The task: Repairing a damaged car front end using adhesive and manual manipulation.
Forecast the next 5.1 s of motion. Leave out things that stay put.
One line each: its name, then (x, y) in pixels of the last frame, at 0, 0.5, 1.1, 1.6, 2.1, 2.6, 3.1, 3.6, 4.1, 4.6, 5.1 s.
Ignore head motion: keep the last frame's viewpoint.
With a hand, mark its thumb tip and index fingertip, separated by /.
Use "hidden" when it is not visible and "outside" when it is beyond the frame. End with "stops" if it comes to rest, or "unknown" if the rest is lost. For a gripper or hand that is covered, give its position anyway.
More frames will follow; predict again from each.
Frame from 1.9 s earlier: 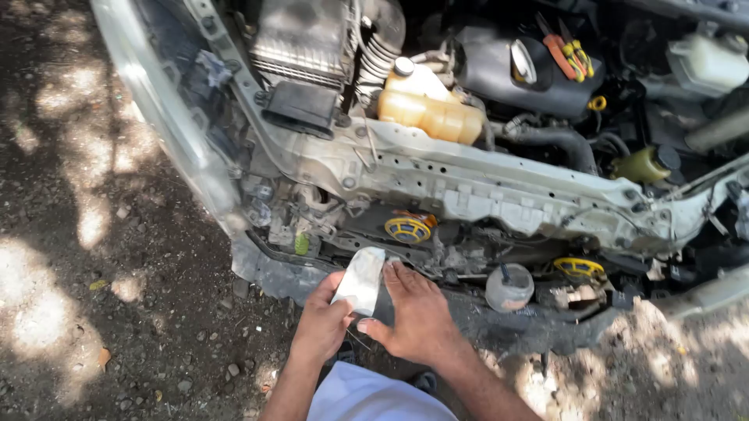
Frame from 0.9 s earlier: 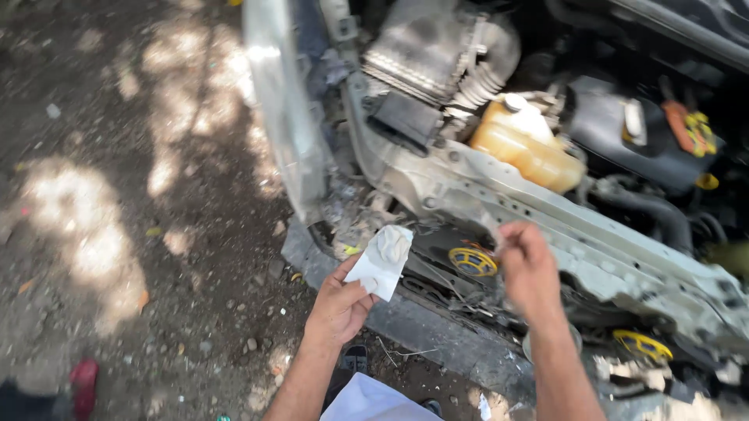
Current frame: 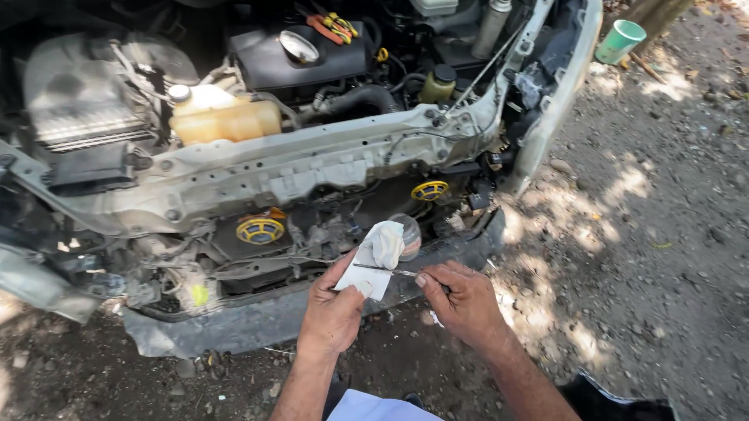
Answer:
white paper piece: (370, 265) (375, 244) (360, 218) (366, 219) (377, 229) (386, 243) (370, 227) (368, 196) (368, 196) (407, 199) (421, 209)
lump of white adhesive putty: (386, 242) (397, 227) (383, 201) (389, 201) (402, 206) (398, 227) (397, 201) (422, 167) (405, 180) (430, 196) (458, 200)
thin metal spatula: (398, 271) (405, 244) (383, 207) (396, 201) (418, 204) (408, 228) (421, 217) (431, 198) (410, 211) (430, 225) (476, 217)
left hand: (365, 289)/(361, 251) (360, 266)/(366, 231) (345, 237)/(357, 203) (352, 239)/(364, 204) (363, 253)/(369, 214) (372, 262)/(377, 226) (363, 244)/(366, 207) (363, 233)/(358, 173) (366, 222)/(364, 170) (408, 218)/(405, 171) (410, 217)/(418, 196)
right hand: (421, 277)/(420, 271) (422, 253)/(423, 248) (406, 218)/(407, 214) (418, 215)/(422, 208) (437, 216)/(442, 211) (435, 240)/(438, 228) (431, 255)/(442, 216) (451, 198)/(449, 183) (424, 217)/(419, 215) (440, 243)/(440, 250) (488, 239)/(487, 244)

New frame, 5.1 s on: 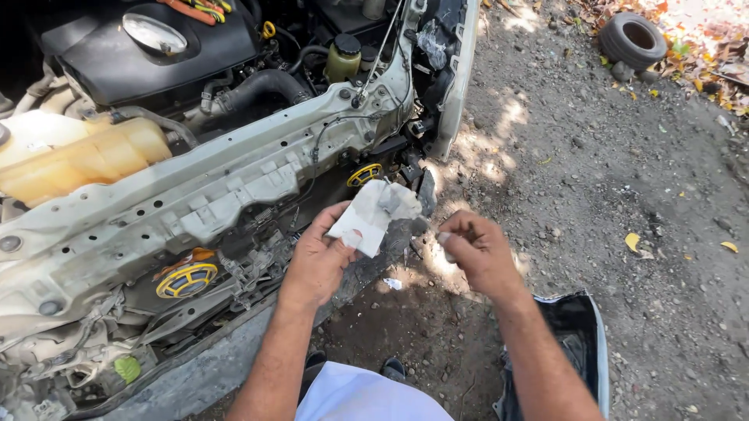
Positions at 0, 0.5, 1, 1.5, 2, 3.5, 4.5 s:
white paper piece: (363, 222) (364, 232) (346, 234) (344, 241) (390, 231) (336, 198) (325, 273)
lump of white adhesive putty: (399, 201) (384, 204) (364, 210) (362, 216) (400, 211) (342, 177) (329, 259)
thin metal spatula: (435, 228) (416, 207) (400, 209) (401, 219) (416, 228) (385, 188) (366, 263)
left hand: (355, 236)/(354, 208) (339, 243)/(353, 212) (331, 245)/(336, 211) (330, 255)/(333, 224) (390, 236)/(379, 215) (325, 217)/(320, 179) (304, 283)/(316, 264)
right hand: (443, 236)/(442, 241) (431, 226)/(433, 204) (412, 224)/(412, 209) (413, 232)/(406, 218) (427, 238)/(413, 235) (397, 195)/(383, 202) (370, 251)/(354, 254)

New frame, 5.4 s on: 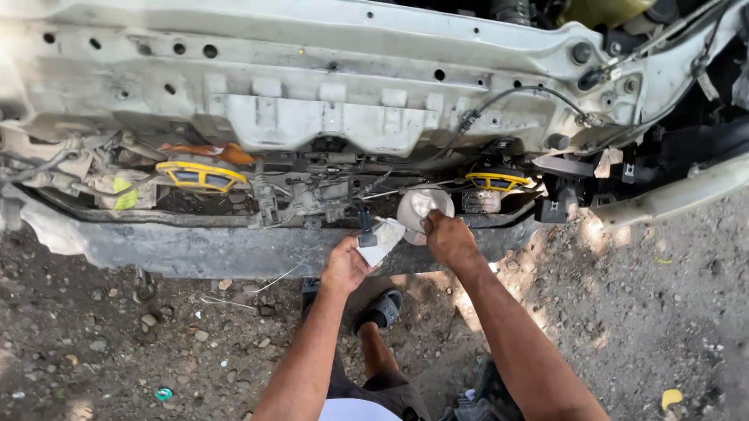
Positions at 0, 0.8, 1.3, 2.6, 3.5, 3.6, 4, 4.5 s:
white paper piece: (377, 244) (368, 241) (363, 236) (365, 235) (364, 227) (366, 226) (378, 225) (379, 225)
lump of white adhesive putty: (389, 232) (383, 226) (379, 224) (384, 223) (384, 219) stops
clear plastic jar with red label: (424, 213) (420, 204) (414, 205) (410, 208) (410, 251) (405, 253) (398, 262) (397, 259)
left hand: (356, 239)/(367, 231) (352, 238)/(367, 225) (342, 231)/(359, 221) (342, 228)/(361, 221) (349, 225)/(362, 213) (350, 226)/(365, 213) (357, 226)/(371, 214) (358, 225)/(371, 213)
right hand: (424, 221)/(430, 221) (419, 225)/(422, 222) (412, 229)/(415, 208) (418, 225)/(420, 218) (414, 266)/(427, 263) (405, 266)/(420, 261) (384, 257)/(403, 249) (380, 246)/(394, 240)

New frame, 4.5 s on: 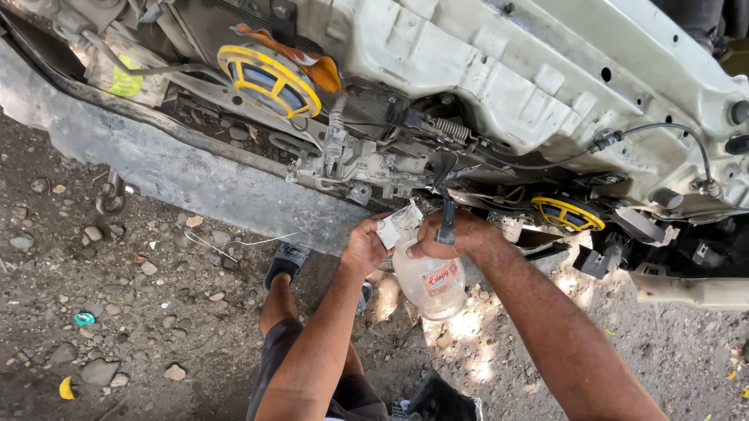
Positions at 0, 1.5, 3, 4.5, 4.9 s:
white paper piece: (398, 227) (405, 225) (501, 323) (549, 368) (545, 374)
lump of white adhesive putty: (406, 219) (416, 219) (532, 316) (575, 368) (566, 393)
thin metal spatula: hidden (429, 235) (542, 334) (502, 400) outside
clear plastic jar with red label: (429, 276) (487, 213) (489, 235) stops
left hand: (376, 222)/(392, 212) (380, 220)/(390, 215) (474, 315)/(513, 286) (534, 350)/(571, 324) (531, 355)/(565, 327)
right hand: (409, 255)/(422, 251) (495, 239)/(501, 223) (543, 380)/(552, 347) outside/(504, 394) outside

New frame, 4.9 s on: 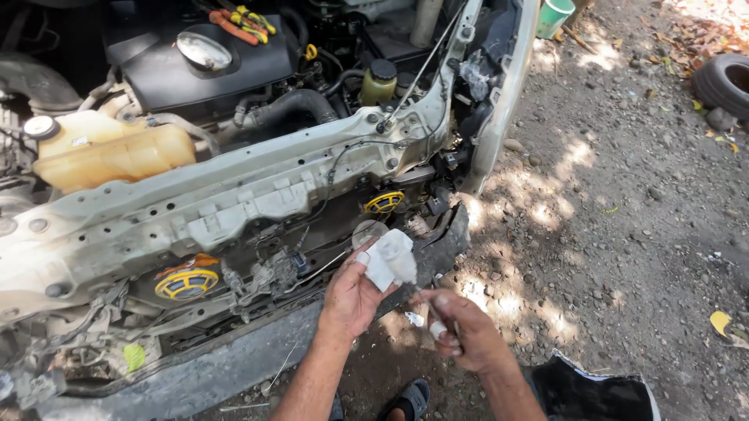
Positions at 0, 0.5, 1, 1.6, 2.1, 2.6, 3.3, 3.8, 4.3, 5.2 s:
white paper piece: (384, 261) (388, 278) (353, 295) hidden hidden hidden hidden hidden hidden hidden
lump of white adhesive putty: (399, 260) (406, 252) (380, 255) (379, 311) (362, 308) (372, 296) (390, 293) (378, 292) (372, 284) (383, 285)
thin metal spatula: (431, 308) (437, 296) (415, 275) (410, 317) (392, 309) (395, 302) (413, 280) (417, 279) (407, 284) (418, 277)
left hand: (362, 259)/(376, 239) (362, 272)/(376, 263) (346, 285)/(331, 282) (377, 310)/(371, 297) (359, 304)/(354, 296) (368, 293)/(366, 282) (381, 292)/(378, 289) (370, 286)/(367, 284) (362, 280)/(359, 277) (384, 276)/(381, 276)
right hand: (440, 303)/(420, 303) (456, 318)/(427, 286) (433, 298)/(407, 276) (417, 331)/(410, 316) (403, 319)/(399, 314) (397, 310)/(399, 312) (414, 292)/(413, 289) (421, 290)/(420, 286) (416, 298)/(413, 293) (426, 288)/(422, 284)

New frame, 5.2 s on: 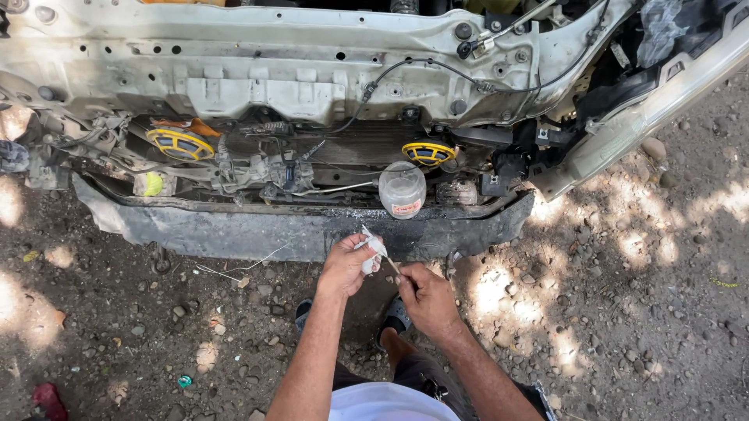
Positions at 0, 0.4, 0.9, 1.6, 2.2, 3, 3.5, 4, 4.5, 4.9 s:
lump of white adhesive putty: (372, 250) (370, 249) (361, 242) (374, 253) (368, 268) (377, 249) (373, 277) (379, 349) (390, 393) hidden
thin metal spatula: (393, 267) (403, 275) (453, 209) (431, 232) (436, 228) (442, 223) stops
left hand: (376, 242)/(376, 240) (374, 243)/(373, 236) (362, 256)/(365, 232) (360, 252)/(365, 240) (364, 271)/(368, 256) (385, 281)/(379, 245) (370, 291)/(372, 252) (376, 366)/(393, 317) outside/(389, 401) (275, 385)/(361, 381)
right hand: (402, 280)/(401, 274) (414, 292)/(414, 287) (468, 225)/(469, 222) (441, 224)/(453, 218) (443, 213)/(456, 200) (394, 247)/(382, 241) (386, 266)/(375, 263) (435, 325)/(404, 294) (435, 397)/(407, 351) (397, 418)/(392, 397)

